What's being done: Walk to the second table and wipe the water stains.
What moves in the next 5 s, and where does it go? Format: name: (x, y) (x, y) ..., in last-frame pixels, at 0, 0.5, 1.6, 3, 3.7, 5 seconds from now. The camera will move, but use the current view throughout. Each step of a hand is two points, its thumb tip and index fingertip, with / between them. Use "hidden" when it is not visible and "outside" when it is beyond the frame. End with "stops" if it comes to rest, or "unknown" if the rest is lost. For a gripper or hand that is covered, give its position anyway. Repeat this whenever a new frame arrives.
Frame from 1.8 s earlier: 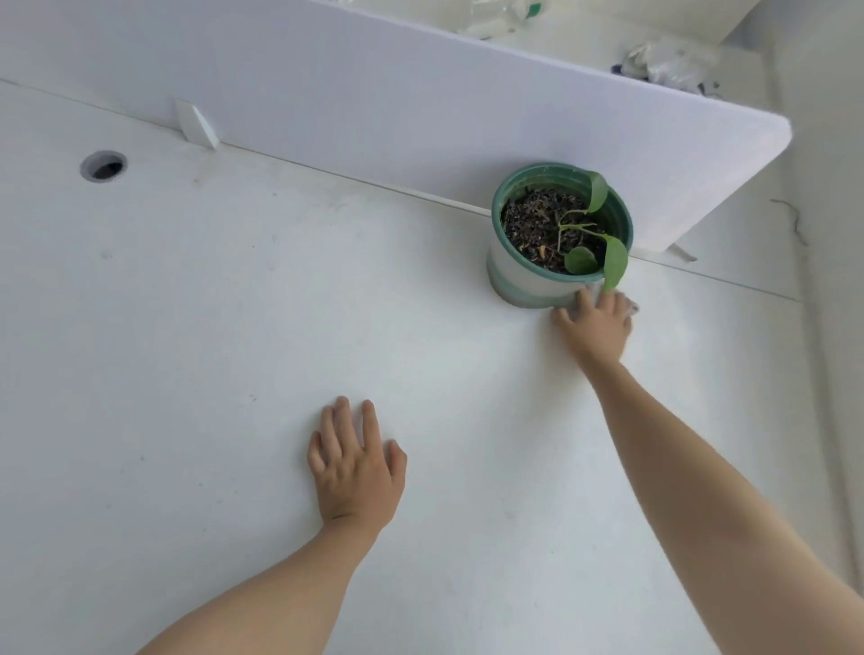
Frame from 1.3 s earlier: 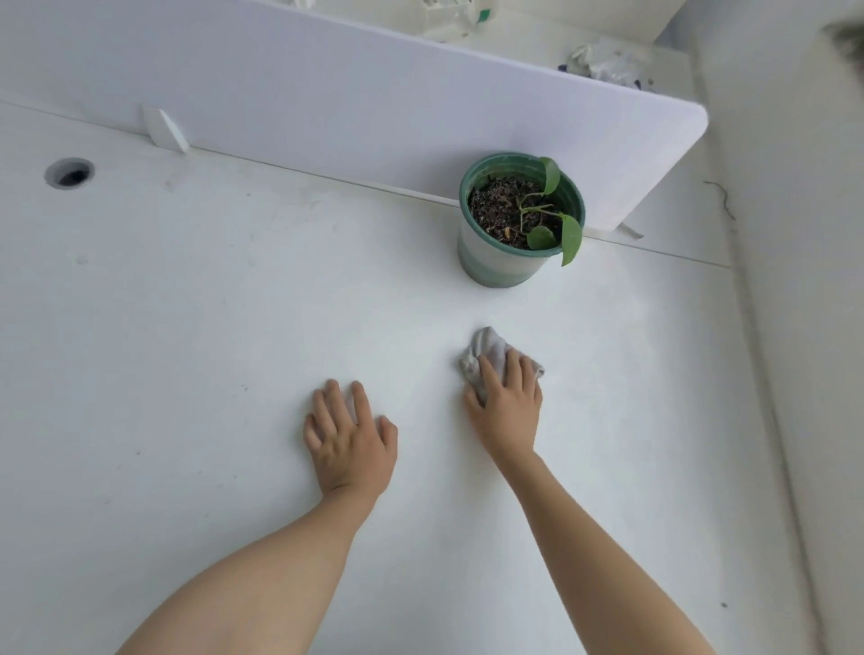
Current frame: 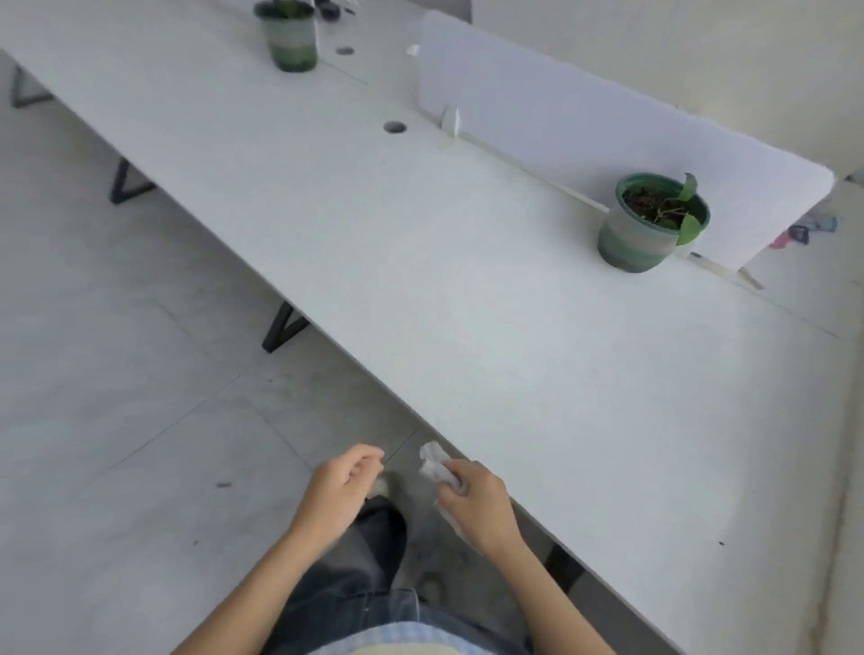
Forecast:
gray cleaning rag: (440, 471) (307, 518) (95, 267) (114, 53) (279, 26) (250, 68)
left hand: (374, 459)/(390, 460) (185, 559)/(199, 566) (12, 314)/(29, 313) (62, 77)/(75, 86) (178, 67)/(184, 79) (183, 69)/(188, 63)
right hand: (446, 482)/(438, 484) (308, 529)/(304, 536) (103, 271)/(89, 272) (116, 58)/(103, 54) (267, 21)/(286, 36) (236, 65)/(257, 76)

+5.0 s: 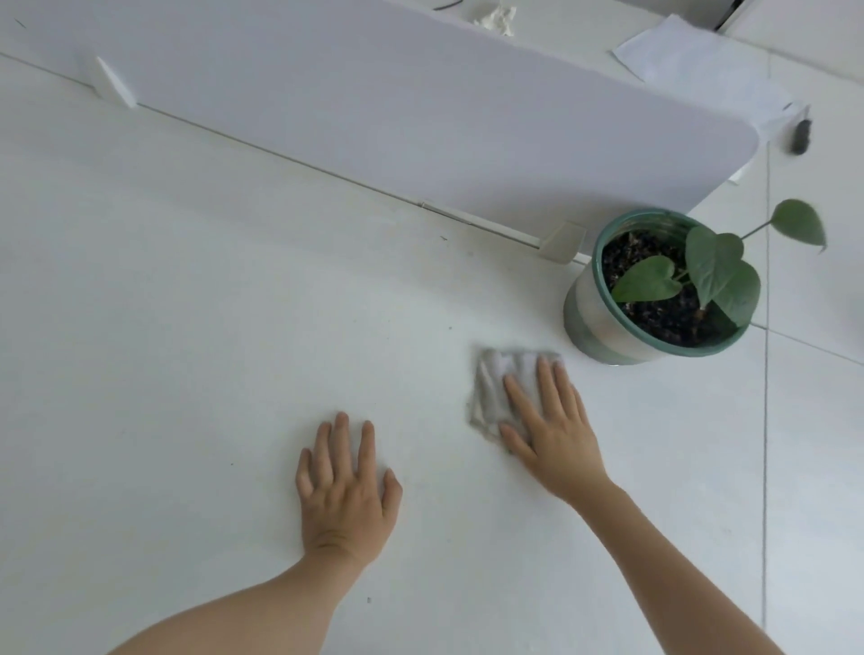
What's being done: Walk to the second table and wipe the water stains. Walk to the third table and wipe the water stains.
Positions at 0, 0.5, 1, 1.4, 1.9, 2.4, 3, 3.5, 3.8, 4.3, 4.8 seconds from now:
gray cleaning rag: (514, 388) (650, 389) (524, 469) (600, 628) outside outside outside outside outside outside outside
left hand: (381, 468)/(358, 424) (382, 468)/(361, 425) (385, 479)/(367, 447) (381, 473)/(366, 436) (316, 536)/(324, 490) outside outside outside outside outside outside
right hand: (504, 412)/(510, 381) (618, 392)/(653, 371) (511, 509)/(505, 495) outside/(604, 628) outside outside outside outside outside outside outside

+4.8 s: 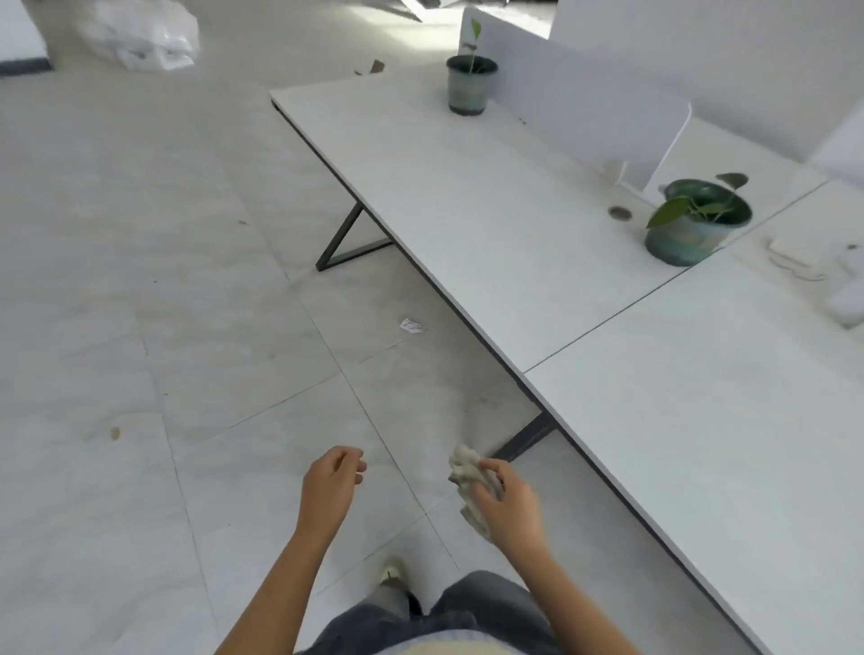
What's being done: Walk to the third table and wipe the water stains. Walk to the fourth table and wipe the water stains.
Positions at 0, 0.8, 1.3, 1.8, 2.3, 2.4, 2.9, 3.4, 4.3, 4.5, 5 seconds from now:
gray cleaning rag: (473, 479) (541, 297) (702, 256) (658, 281) (616, 225) (614, 232) (704, 295) (625, 270) (476, 348) (429, 351) (334, 293)
left hand: (353, 450)/(367, 453) (461, 276)/(469, 280) (515, 242)/(501, 248) (513, 243)/(502, 245) (513, 241)/(507, 232) (513, 241)/(506, 232) (515, 242)/(504, 241) (516, 238)/(507, 239) (406, 325)/(410, 327) (348, 326)/(351, 334) (250, 279)/(254, 282)
right hand: (469, 476)/(474, 461) (540, 293)/(543, 289) (691, 257)/(697, 266) (631, 268)/(647, 271) (592, 224)/(607, 215) (589, 234)/(599, 231) (682, 285)/(705, 283) (622, 278)/(621, 265) (475, 345)/(477, 337) (425, 348)/(428, 342) (333, 291)/(330, 284)

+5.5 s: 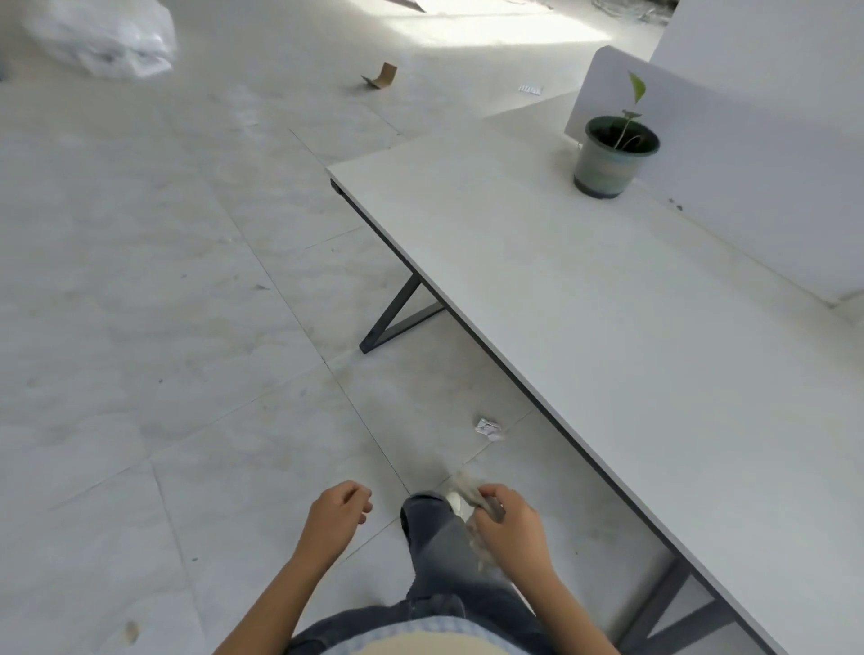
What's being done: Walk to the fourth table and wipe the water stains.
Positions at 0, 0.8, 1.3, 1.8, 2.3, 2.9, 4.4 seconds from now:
gray cleaning rag: (479, 509) (495, 268) (511, 241) (635, 193) (566, 197) (547, 175) (483, 144)
left hand: (363, 488)/(374, 499) (401, 246)/(409, 252) (455, 174)/(454, 190) (472, 203)/(466, 205) (473, 199)/(472, 188) stops
right hand: (478, 511)/(468, 494) (494, 265)/(490, 256) (510, 242)/(512, 233) (627, 190)/(640, 188) (541, 197)/(555, 201) (533, 176)/(539, 172) (477, 150)/(482, 155)

